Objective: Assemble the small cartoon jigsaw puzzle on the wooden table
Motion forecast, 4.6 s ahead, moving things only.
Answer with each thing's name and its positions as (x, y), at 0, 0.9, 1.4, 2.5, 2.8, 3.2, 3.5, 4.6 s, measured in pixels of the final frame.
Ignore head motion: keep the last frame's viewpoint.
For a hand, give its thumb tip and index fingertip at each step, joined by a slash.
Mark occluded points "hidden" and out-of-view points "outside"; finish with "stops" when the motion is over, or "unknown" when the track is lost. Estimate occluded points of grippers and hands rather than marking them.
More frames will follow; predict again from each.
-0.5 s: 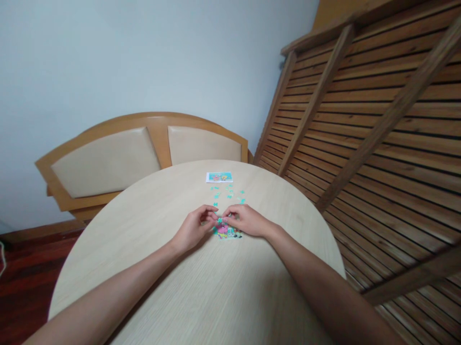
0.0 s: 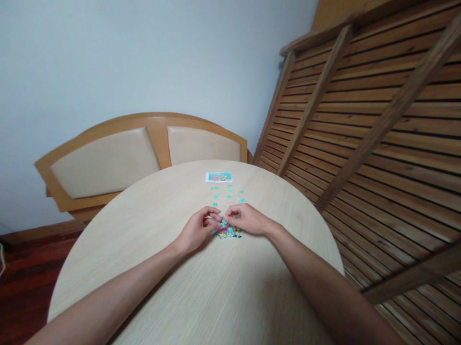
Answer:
partly assembled cartoon jigsaw puzzle: (228, 229) (232, 229) (232, 229) (231, 229) (231, 229) (232, 228) (232, 228) (220, 214)
left hand: (223, 224)/(219, 214) (223, 247)/(232, 243) (224, 247)/(232, 243) (224, 247)/(233, 244) (223, 247)/(232, 243) (223, 247)/(231, 243) (224, 247)/(231, 243) (216, 230)/(221, 228)
right hand: (225, 220)/(226, 224) (240, 215)/(240, 216) (238, 216)/(239, 217) (241, 221)/(239, 219) (241, 221)/(240, 220) (240, 209)/(237, 202) (242, 207)/(239, 204) (243, 217)/(239, 217)

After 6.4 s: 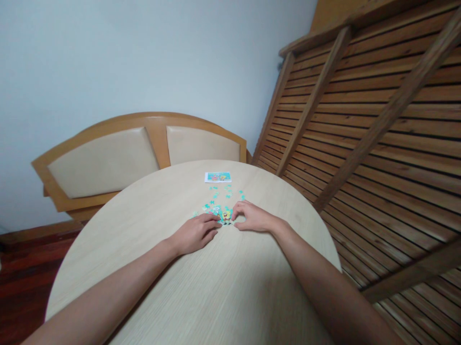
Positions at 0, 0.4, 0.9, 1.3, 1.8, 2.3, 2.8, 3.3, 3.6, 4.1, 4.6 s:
partly assembled cartoon jigsaw puzzle: (220, 216) (220, 215) (220, 216) (222, 218) (225, 223) stops
left hand: (216, 231)/(223, 229) (216, 231)/(223, 229) (216, 231)/(222, 230) (216, 233)/(223, 232) (218, 236)/(225, 237) (212, 225)/(216, 224) (195, 212)/(197, 212) (203, 214)/(205, 212) (216, 239)/(226, 231) unknown
right hand: (236, 225)/(232, 222) (235, 224)/(231, 221) (234, 223)/(232, 222) (235, 224)/(235, 226) (248, 222)/(244, 216) (252, 211)/(250, 210) (235, 204)/(231, 195) (240, 212)/(237, 211) (241, 215)/(242, 211) (248, 213)/(241, 211) (247, 216)/(243, 213)

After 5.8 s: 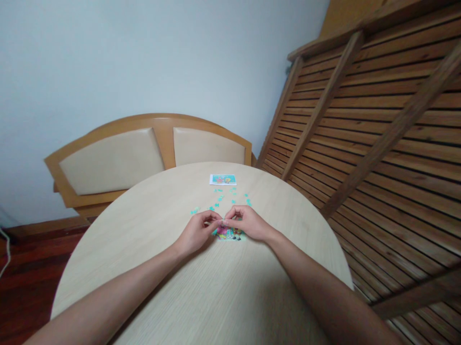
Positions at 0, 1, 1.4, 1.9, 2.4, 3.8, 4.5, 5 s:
partly assembled cartoon jigsaw puzzle: (230, 231) (228, 231) (229, 232) (229, 232) (231, 229) (235, 236) (237, 238) (238, 240)
left hand: (226, 220)/(223, 225) (216, 235)/(217, 239) (215, 235)/(218, 237) (214, 237)/(218, 239) (213, 240)/(213, 234) (217, 252)/(219, 252) stops
right hand: (221, 223)/(227, 223) (226, 245)/(220, 232) (225, 246)/(220, 233) (225, 246)/(220, 233) (244, 217)/(241, 214) (253, 211)/(250, 209) (243, 216)/(240, 216) (240, 216)/(234, 219)

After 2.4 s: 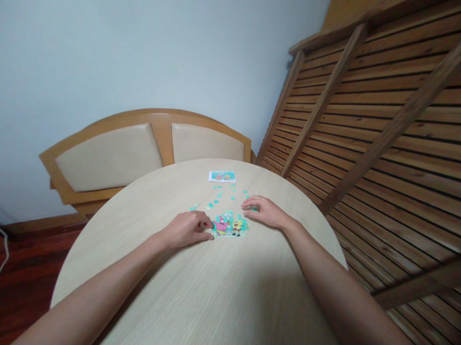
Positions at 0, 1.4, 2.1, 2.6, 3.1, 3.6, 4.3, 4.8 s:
partly assembled cartoon jigsaw puzzle: (230, 225) (234, 232) (236, 234) (237, 236) (239, 237) (242, 243) stops
left hand: (213, 236)/(212, 230) (216, 248)/(218, 248) (217, 250)/(218, 250) (217, 250)/(220, 250) (219, 250)/(224, 250) (221, 252)/(224, 257) stops
right hand: (243, 213)/(240, 210) (252, 207)/(250, 205) (242, 212)/(240, 212) (239, 212)/(233, 215) (234, 212)/(227, 208) (226, 220)/(225, 214) (229, 223)/(230, 219) (230, 219)/(230, 217)

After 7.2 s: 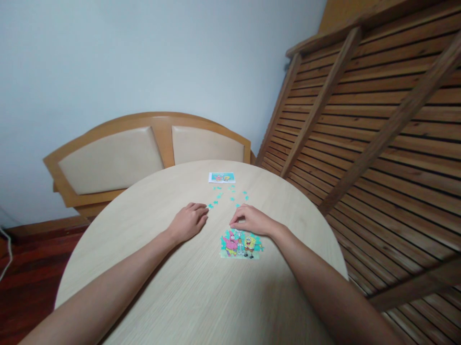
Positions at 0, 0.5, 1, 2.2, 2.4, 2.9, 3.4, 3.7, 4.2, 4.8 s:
pale yellow-green puzzle piece: (207, 209) (211, 220) (213, 233) (217, 242) (217, 243) (217, 245) (217, 245) (217, 245) (217, 245) hidden
turquoise puzzle piece: (193, 209) (193, 209) (193, 209) (193, 209) (193, 209) (194, 209) (193, 209) (196, 213) (204, 217) (216, 227)
left hand: (207, 216)/(210, 213) (211, 221)/(210, 223) (215, 238)/(220, 231) (221, 248)/(219, 247) (221, 245)/(219, 248) (196, 213)/(199, 210) (191, 212)/(194, 209) (192, 213)/(197, 211) (202, 217)/(205, 214) (216, 224)/(216, 216)

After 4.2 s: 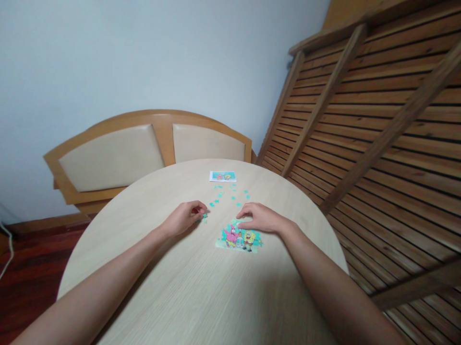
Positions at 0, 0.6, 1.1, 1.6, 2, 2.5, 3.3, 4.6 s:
turquoise puzzle piece: (205, 216) (218, 225) (221, 220) (221, 225) hidden hidden hidden hidden
left hand: (204, 215)/(207, 213) (218, 223)/(218, 215) (218, 220)/(217, 211) (220, 243)/(223, 222) (219, 243)/(222, 221) (211, 225)/(214, 214) (203, 220)/(204, 221) (207, 225)/(205, 226)
right hand: (238, 227)/(236, 220) (226, 226)/(224, 222) (222, 222)/(216, 218) (222, 227)/(218, 224) (221, 229)/(218, 226) (223, 227)/(220, 225) (236, 217)/(234, 216) (237, 220)/(234, 217)

